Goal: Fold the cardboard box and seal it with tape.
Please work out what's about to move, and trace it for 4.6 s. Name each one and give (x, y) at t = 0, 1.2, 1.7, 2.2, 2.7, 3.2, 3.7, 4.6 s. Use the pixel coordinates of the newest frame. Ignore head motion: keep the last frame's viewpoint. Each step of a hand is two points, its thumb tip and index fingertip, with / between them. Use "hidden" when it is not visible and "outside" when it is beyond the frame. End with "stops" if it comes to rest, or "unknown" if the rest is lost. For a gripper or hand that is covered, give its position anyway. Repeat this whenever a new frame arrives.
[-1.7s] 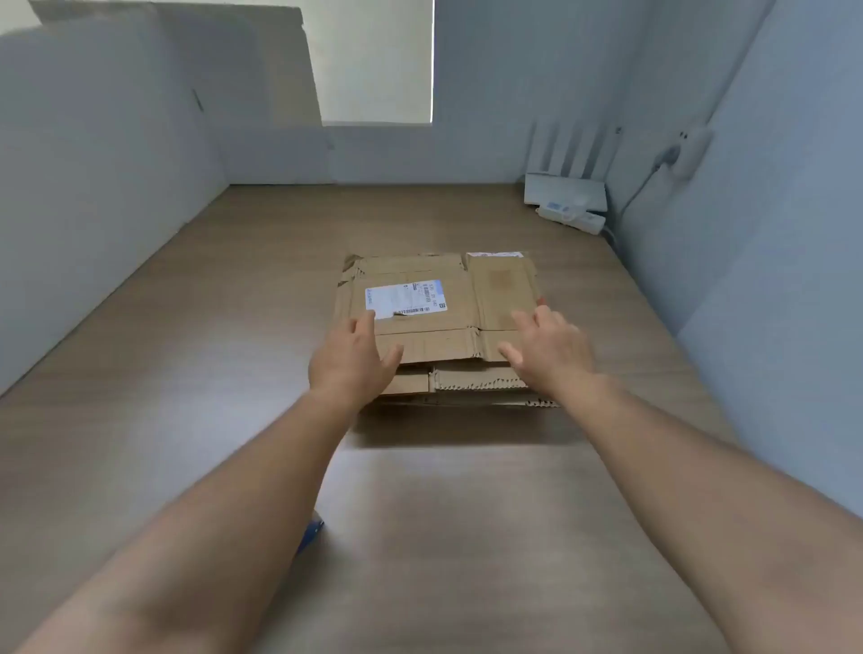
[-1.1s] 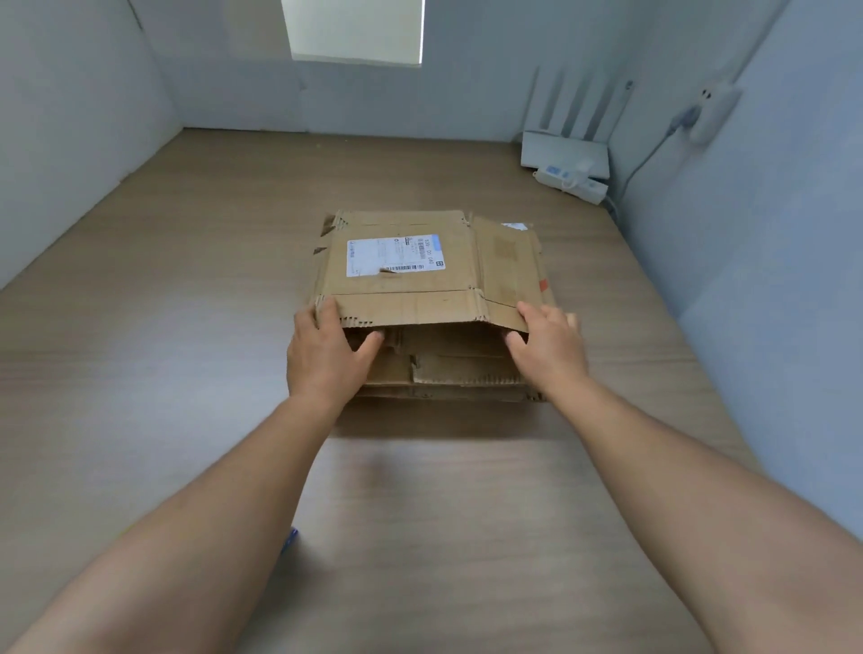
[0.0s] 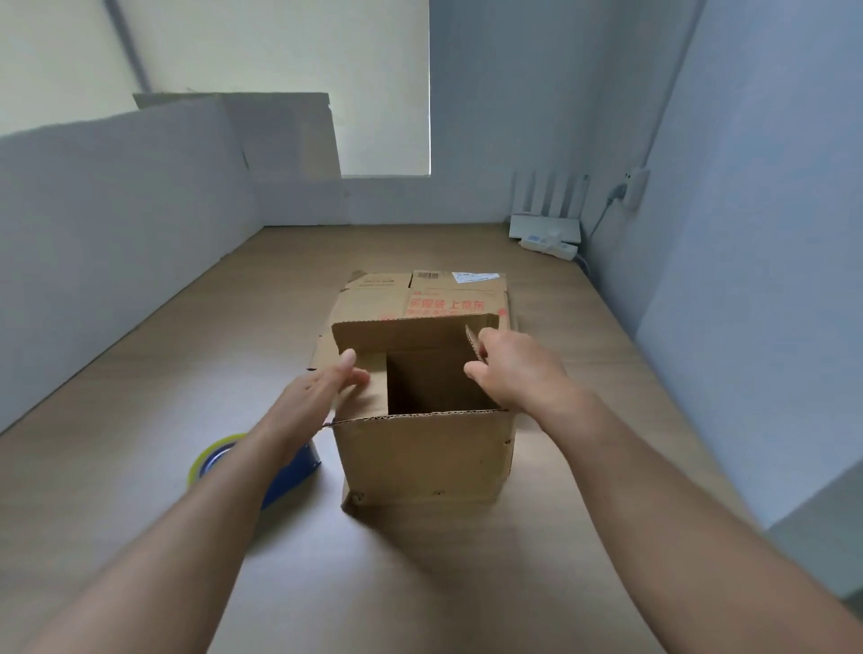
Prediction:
small brown cardboard box: (423, 415) (412, 453) (399, 457) (400, 458) (403, 458) (406, 466) stops
blue tape dispenser with tape roll: (256, 472) (256, 472) (256, 472) (238, 465) (288, 389) (361, 424) (364, 419) (330, 420)
left hand: (355, 348)/(375, 377) (356, 449)/(363, 406) (344, 446)/(356, 407) (271, 482)/(234, 482) (308, 396)/(288, 395) (363, 454)/(362, 427) (368, 440)/(371, 422) (380, 414)/(339, 417)
right hand: (469, 355)/(478, 353) (469, 417)/(470, 399) (461, 438)/(463, 417) (460, 441)/(461, 422) (461, 437)/(462, 422) (463, 426)/(450, 402) (428, 409)/(425, 417) (485, 430)/(480, 441)

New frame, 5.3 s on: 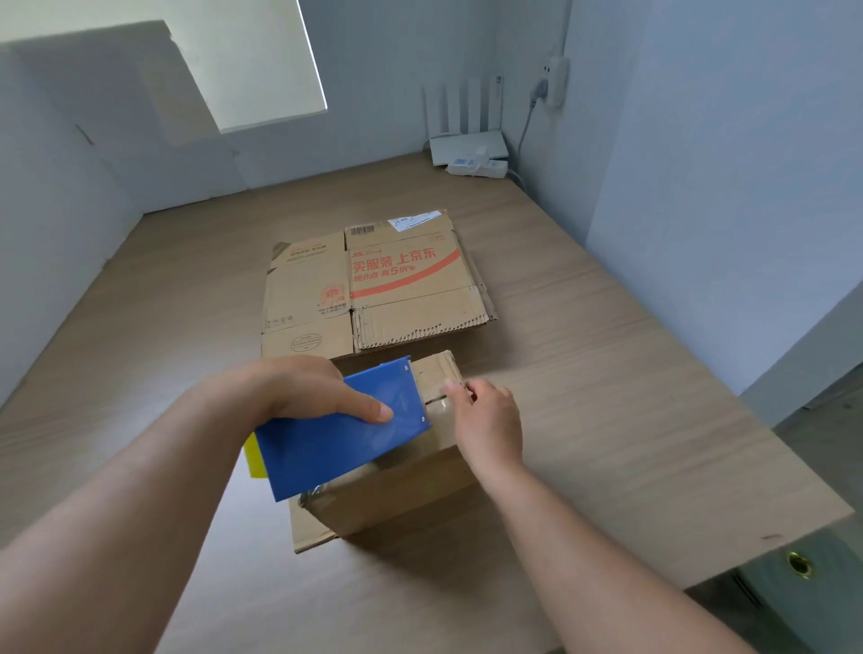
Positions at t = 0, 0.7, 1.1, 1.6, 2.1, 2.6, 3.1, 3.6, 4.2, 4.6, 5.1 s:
small brown cardboard box: (402, 465) (376, 478) (365, 457) (363, 458) (366, 457) (343, 447) (341, 444) (351, 433) (354, 478) (366, 483) (385, 480)
blue tape dispenser with tape roll: (337, 432) (267, 442) (126, 551) (108, 545) (163, 527) (158, 473) (185, 511) stops
left hand: (392, 410)/(343, 420) (307, 441)/(306, 429) (132, 545)/(152, 568) (104, 541)/(145, 551) (197, 515)/(193, 528) (186, 479)/(167, 484) (275, 438)/(237, 404) (317, 396)/(274, 432) (343, 528)/(301, 498) (377, 508)/(308, 524) (387, 510)/(308, 455)
right hand: (454, 374)/(457, 395) (450, 377)/(444, 401) (445, 373)/(449, 393) (448, 376)/(457, 416) (444, 375)/(461, 410) (435, 367)/(434, 410) (430, 366)/(438, 380) (350, 388)/(432, 368) (356, 353)/(414, 346) (339, 444)/(358, 376) (380, 508)/(360, 441)

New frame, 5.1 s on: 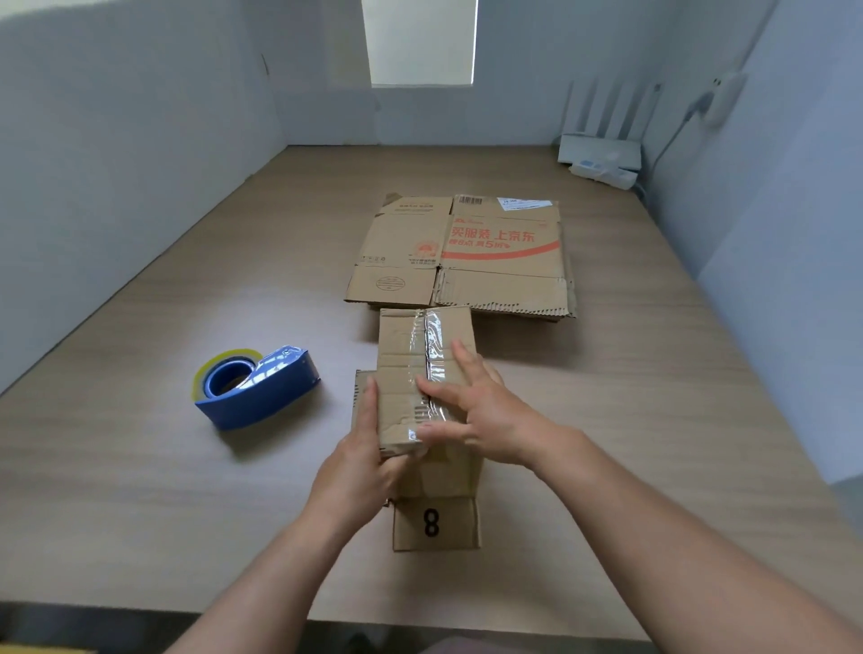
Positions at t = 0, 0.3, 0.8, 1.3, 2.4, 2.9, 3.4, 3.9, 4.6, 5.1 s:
small brown cardboard box: (426, 411) (428, 399) (424, 385) (416, 371) (406, 364) (406, 364) (406, 364) (406, 364) (380, 365) (374, 352)
blue tape dispenser with tape roll: (255, 387) (255, 387) (255, 387) (255, 380) (369, 359) (255, 374) (270, 388) (307, 401) (327, 393) (270, 395)
left hand: (417, 442)/(366, 368) (415, 431)/(379, 358) (394, 424)/(380, 359) (291, 390)/(251, 389) (353, 375)/(373, 357) (252, 371)/(266, 380) (292, 380)/(280, 392) (340, 391)/(314, 401) (358, 375)/(327, 365) (287, 400)/(272, 397)
right hand: (414, 433)/(413, 375) (445, 424)/(421, 375) (433, 418)/(434, 363) (443, 402)/(446, 347) (430, 317)/(425, 313) (530, 348)/(523, 358) (525, 387)/(521, 396) (503, 407)/(521, 418) (478, 375)/(488, 396) (452, 363)/(477, 342)

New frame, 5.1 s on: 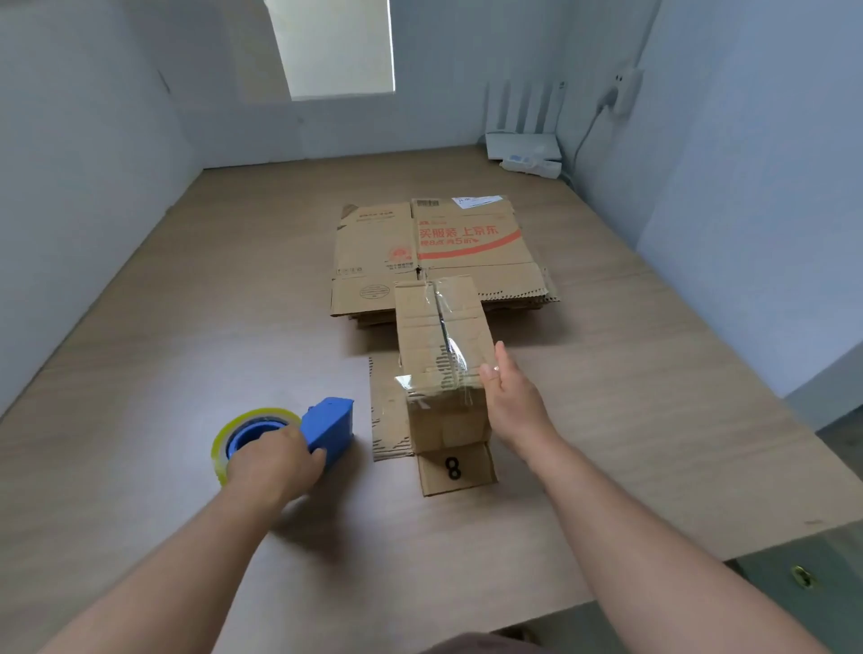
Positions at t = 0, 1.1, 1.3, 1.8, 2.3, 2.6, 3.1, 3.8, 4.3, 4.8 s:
small brown cardboard box: (442, 371) (463, 368) (464, 370) (473, 370) (462, 364) (461, 358) (468, 362) (563, 364) (531, 380) (507, 356)
blue tape dispenser with tape roll: (283, 440) (275, 462) stops
left hand: (313, 441)/(291, 441) (443, 394)/(405, 367) (420, 406)/(413, 365) (405, 416)/(425, 395) (410, 412)/(404, 409) (419, 403)/(410, 410) (451, 418)/(404, 387) (493, 381)/(418, 346) (504, 429)/(433, 361) (476, 390)/(420, 345)
right hand: (484, 366)/(496, 341) (468, 391)/(498, 367) (483, 389)/(498, 376) (509, 394)/(504, 386) (489, 384)/(503, 382) (492, 381)/(505, 381) (505, 386)/(495, 378) (557, 331)/(568, 306) (468, 321)/(503, 294) (473, 389)/(463, 344)

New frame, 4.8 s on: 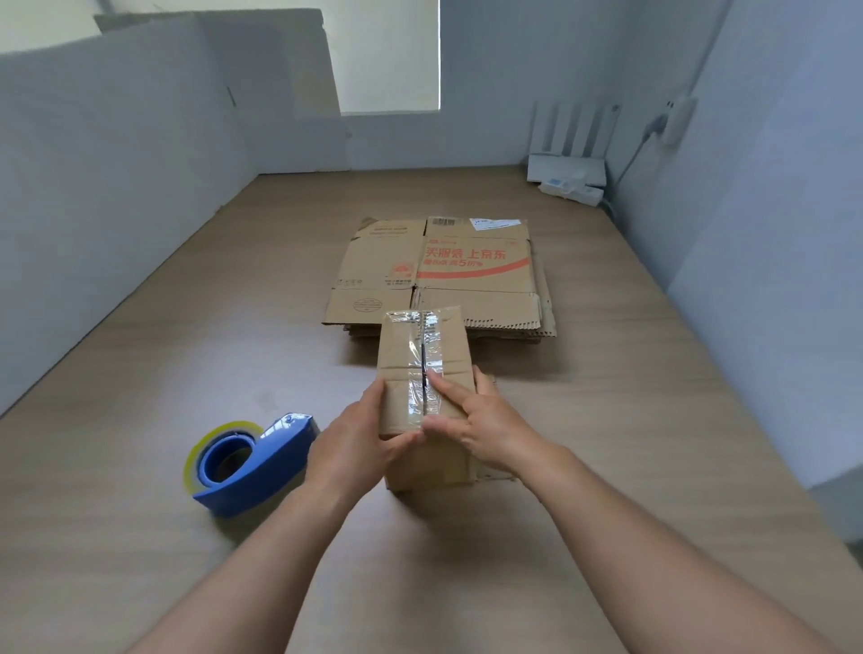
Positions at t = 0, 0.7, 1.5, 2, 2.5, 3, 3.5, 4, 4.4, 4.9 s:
small brown cardboard box: (426, 398) (400, 394) (377, 409) (377, 409) (377, 409) (377, 409) (377, 409) (376, 396) stops
blue tape dispenser with tape roll: (251, 464) (254, 457) (334, 394) (334, 409) (312, 399) (202, 456) (252, 455) (283, 446) (265, 480) (248, 454)
left hand: (423, 424)/(380, 369) (299, 444)/(255, 440) (334, 419)/(333, 390) (343, 417)/(349, 398) (328, 407)/(339, 396) (245, 441)/(236, 453) (318, 426)/(263, 440) (351, 421)/(299, 427) (312, 449)/(290, 448) (311, 446)/(279, 449)
right hand: (421, 423)/(424, 373) (426, 437)/(427, 374) (416, 364)/(424, 318) (391, 363)/(394, 367) (412, 352)/(418, 368) (493, 404)/(495, 421) (491, 422)/(491, 434) (475, 395)/(487, 416) (469, 403)/(481, 416) (464, 400)/(478, 376)

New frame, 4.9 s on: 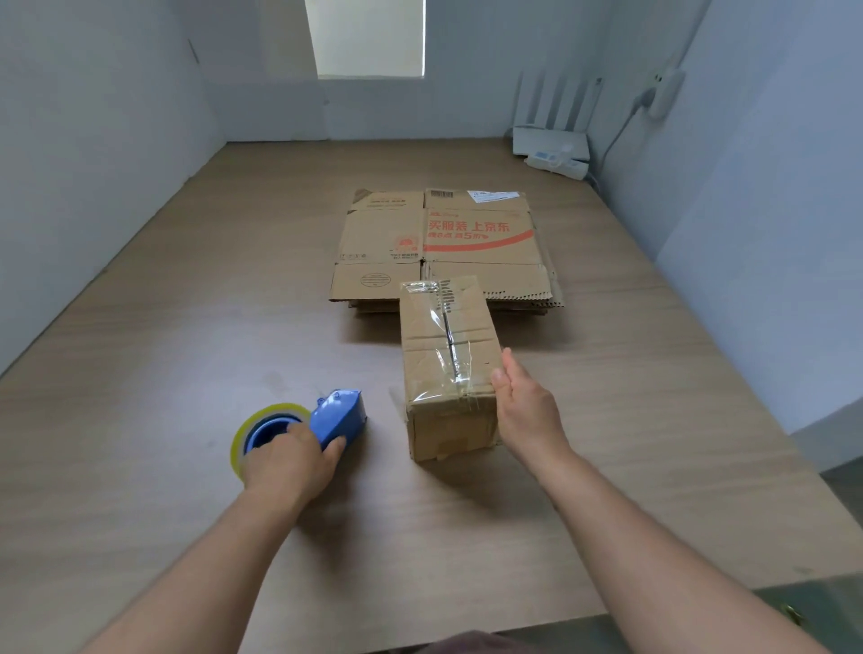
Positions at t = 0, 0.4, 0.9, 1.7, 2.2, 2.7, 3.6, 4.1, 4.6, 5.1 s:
small brown cardboard box: (450, 367) (457, 364) (474, 376) (489, 377) (482, 367) (485, 364) (481, 368) (489, 424) (496, 352) (481, 382)
blue tape dispenser with tape roll: (297, 433) (321, 453) stops
left hand: (336, 424)/(301, 430) (417, 365)/(408, 368) (459, 406)/(414, 338) (414, 414)/(438, 353) (439, 410)/(431, 351) (421, 416)/(410, 400) (415, 427)/(408, 410) (405, 358)/(405, 364) (369, 259)/(413, 309) (412, 349)/(410, 364)
right hand: (496, 370)/(504, 346) (456, 368)/(506, 341) (459, 404)/(479, 334) (529, 380)/(478, 351) (505, 412)/(501, 374) (502, 406)/(521, 393) (501, 430)/(518, 431) (509, 333)/(498, 380) (552, 255)/(504, 311) (529, 323)/(492, 365)

